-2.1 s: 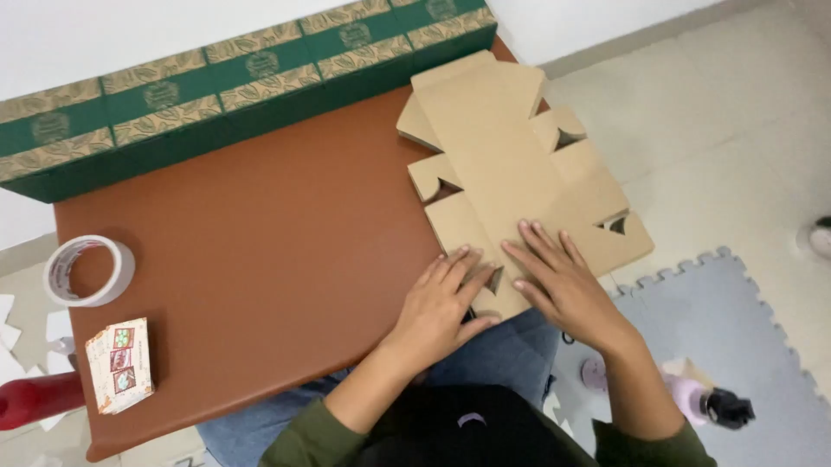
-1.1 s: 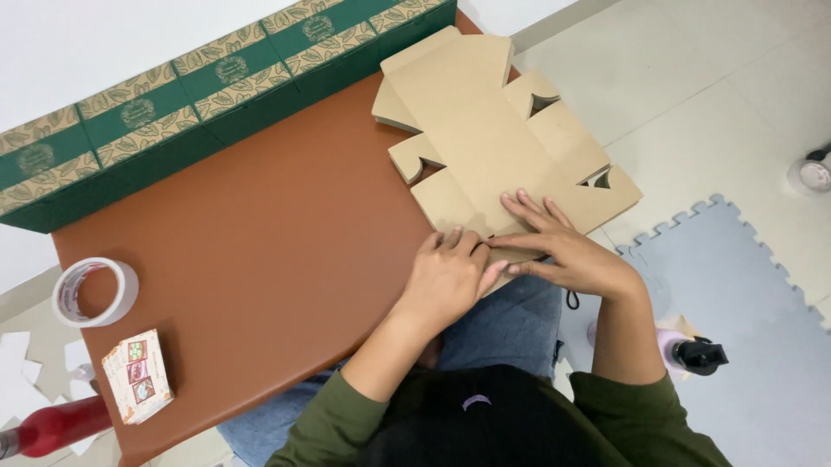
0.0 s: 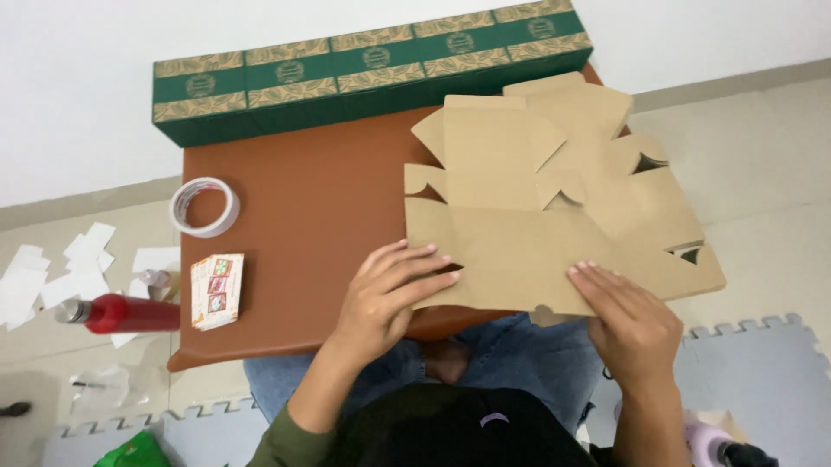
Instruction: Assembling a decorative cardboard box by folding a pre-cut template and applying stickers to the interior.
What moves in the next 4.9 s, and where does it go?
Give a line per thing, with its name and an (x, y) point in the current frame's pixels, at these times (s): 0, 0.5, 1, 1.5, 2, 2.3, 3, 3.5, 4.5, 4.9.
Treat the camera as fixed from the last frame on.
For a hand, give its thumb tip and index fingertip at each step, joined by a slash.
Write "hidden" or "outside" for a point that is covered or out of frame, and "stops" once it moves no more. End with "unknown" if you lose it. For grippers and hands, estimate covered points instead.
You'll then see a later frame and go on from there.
green and brown cardboard box template: (500, 214) (362, 228) (364, 228) (369, 230) (367, 227) (368, 230) (369, 227) (369, 232) (378, 254) (381, 255)
left hand: (428, 292)/(454, 276) (305, 340)/(312, 320) (301, 289)/(295, 294) (304, 300)/(316, 281) (308, 293)/(312, 275) (305, 294)/(310, 274) (314, 294)/(318, 272) (363, 346)/(321, 275) (309, 278)/(285, 261) (300, 278)/(284, 264)
right hand: (602, 299)/(577, 271) (444, 313)/(421, 293) (443, 264)/(443, 241) (430, 273)/(414, 246) (324, 317)/(322, 271) (428, 298)/(439, 248) (333, 339)/(327, 280) (409, 324)/(422, 254) (443, 250)/(440, 220) (364, 280)/(360, 246)

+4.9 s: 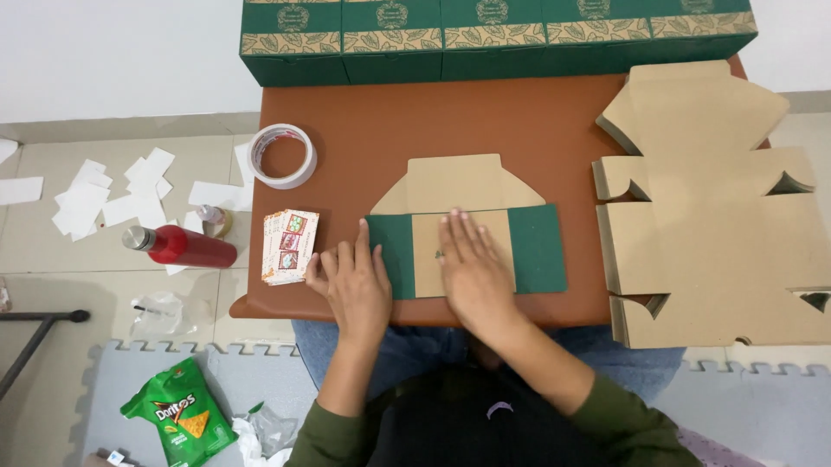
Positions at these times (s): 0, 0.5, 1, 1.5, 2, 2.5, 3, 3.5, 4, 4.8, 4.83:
left hand: (379, 244)/(366, 226) (369, 246)/(364, 223) (370, 243)/(365, 221) (372, 245)/(366, 222) (407, 270)/(358, 226) (415, 247)/(405, 215) (464, 260)/(449, 214) stops
right hand: (443, 258)/(443, 221) (473, 255)/(476, 218) (469, 305)/(492, 250) (418, 306)/(422, 249) (494, 255)/(519, 210) (480, 300)/(492, 290) (485, 299)/(533, 244) (475, 229)/(498, 192) (491, 280)/(508, 236) (492, 202)/(494, 169) (493, 206)/(495, 173)

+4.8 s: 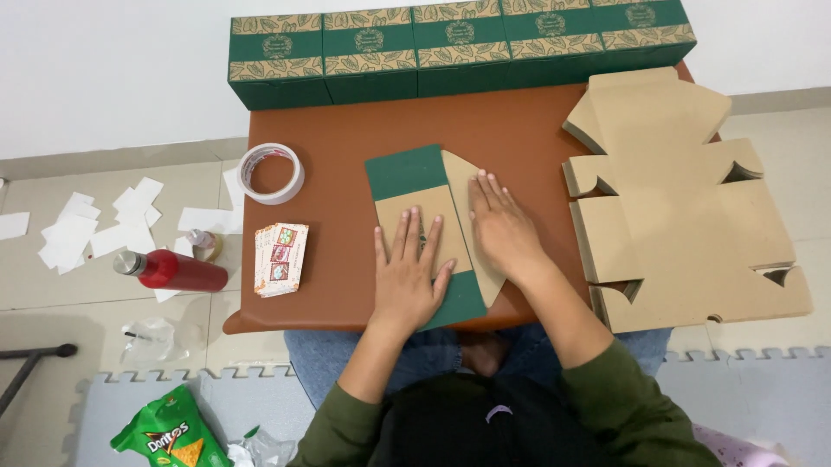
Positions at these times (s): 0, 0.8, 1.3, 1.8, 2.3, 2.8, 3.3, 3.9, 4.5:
green and brown cardboard box template: (440, 233) (451, 227) (448, 248) (419, 252) (424, 251) (420, 251) (424, 250) (425, 254) (457, 229)
left hand: (453, 261)/(440, 218) (463, 280)/(453, 254) (398, 272)/(381, 234) (402, 266)/(392, 225) (401, 265)/(408, 242) (397, 267)/(399, 242) (398, 265)/(403, 244) (390, 273)/(381, 242) (440, 325)/(442, 285)
right hand: (477, 213)/(476, 184) (505, 265)/(521, 239) (542, 249)/(543, 204) (439, 274)/(450, 224) (430, 223)/(453, 182) (465, 321)/(479, 268) (425, 213)/(448, 177) (448, 332)/(464, 277) (547, 204)/(554, 174)

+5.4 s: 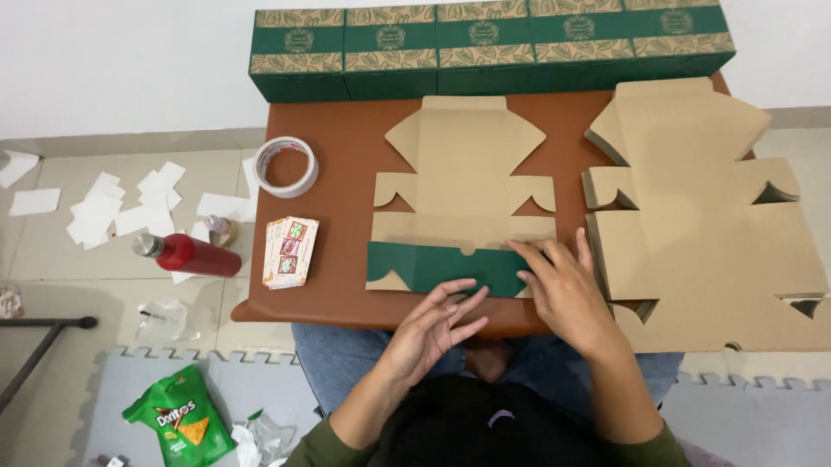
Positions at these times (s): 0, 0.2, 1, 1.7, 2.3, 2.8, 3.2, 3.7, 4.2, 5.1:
left hand: (453, 309)/(473, 284) (451, 336)/(477, 317) (481, 312)/(498, 290) (487, 326)/(494, 281) (491, 294)/(482, 286) (489, 295)/(507, 260) (492, 302)/(491, 259) stops
right hand: (525, 277)/(511, 242) (522, 279)/(510, 254) (540, 328)/(516, 319) (519, 323)/(503, 294) (522, 307)/(511, 290) (518, 309)/(509, 279) (516, 243)/(502, 213) (521, 271)/(505, 241) (504, 237)/(498, 216) (492, 190)/(513, 169)

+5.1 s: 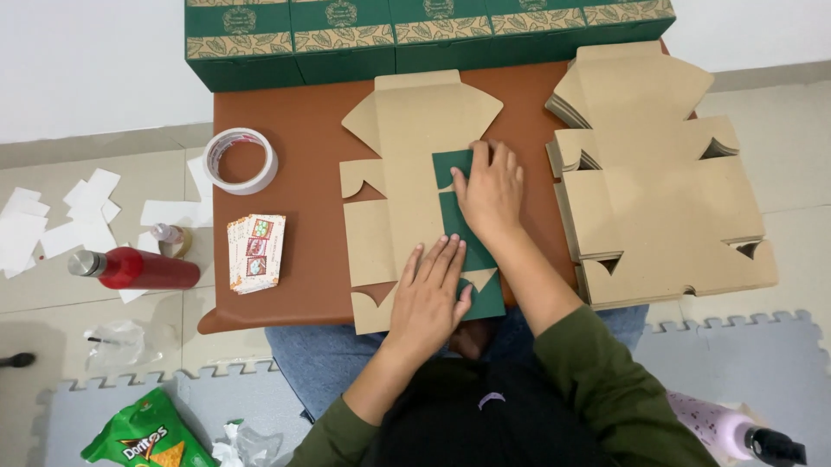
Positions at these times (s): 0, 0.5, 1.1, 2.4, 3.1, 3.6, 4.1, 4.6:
left hand: (471, 282)/(464, 243) (476, 285)/(467, 244) (480, 284)/(469, 240) (413, 309)/(415, 291) (411, 294)/(357, 247) (415, 285)/(389, 279) (417, 293)/(417, 282) (407, 249)/(409, 220)
right hand: (455, 172)/(473, 149) (454, 139)/(445, 110) (418, 145)/(448, 112) (466, 299)/(424, 292) (461, 301)/(426, 291) (461, 301)/(427, 291) (455, 302)/(428, 294) (451, 302)/(431, 292)

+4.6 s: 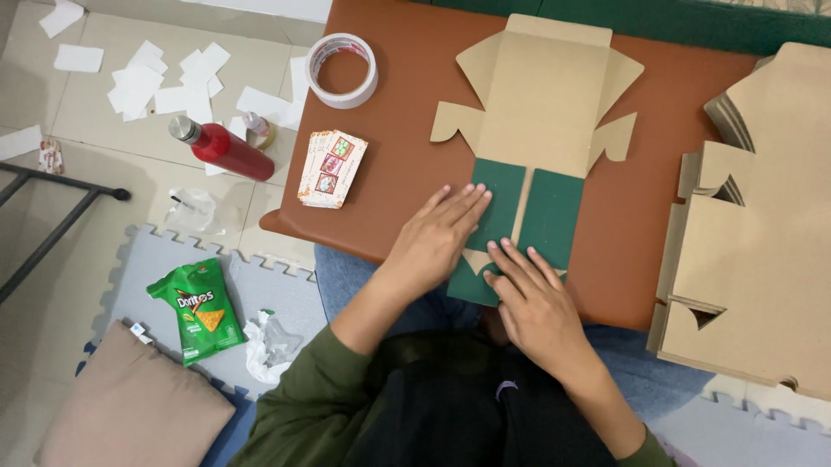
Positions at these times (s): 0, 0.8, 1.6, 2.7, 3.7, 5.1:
green and brown cardboard box template: (532, 162) (529, 166) (527, 166) (526, 167) (522, 172) (515, 174)
left hand: (477, 224)/(490, 194) (480, 197)/(484, 162) (488, 184)/(487, 140) (522, 82)/(510, 41) (468, 156)/(454, 123) (547, 236)/(542, 235)
right hand: (505, 292)/(487, 275) (504, 295)/(484, 279) (504, 292)/(484, 278) (502, 302)/(487, 281) (623, 300)/(606, 275) (602, 265)/(601, 266)

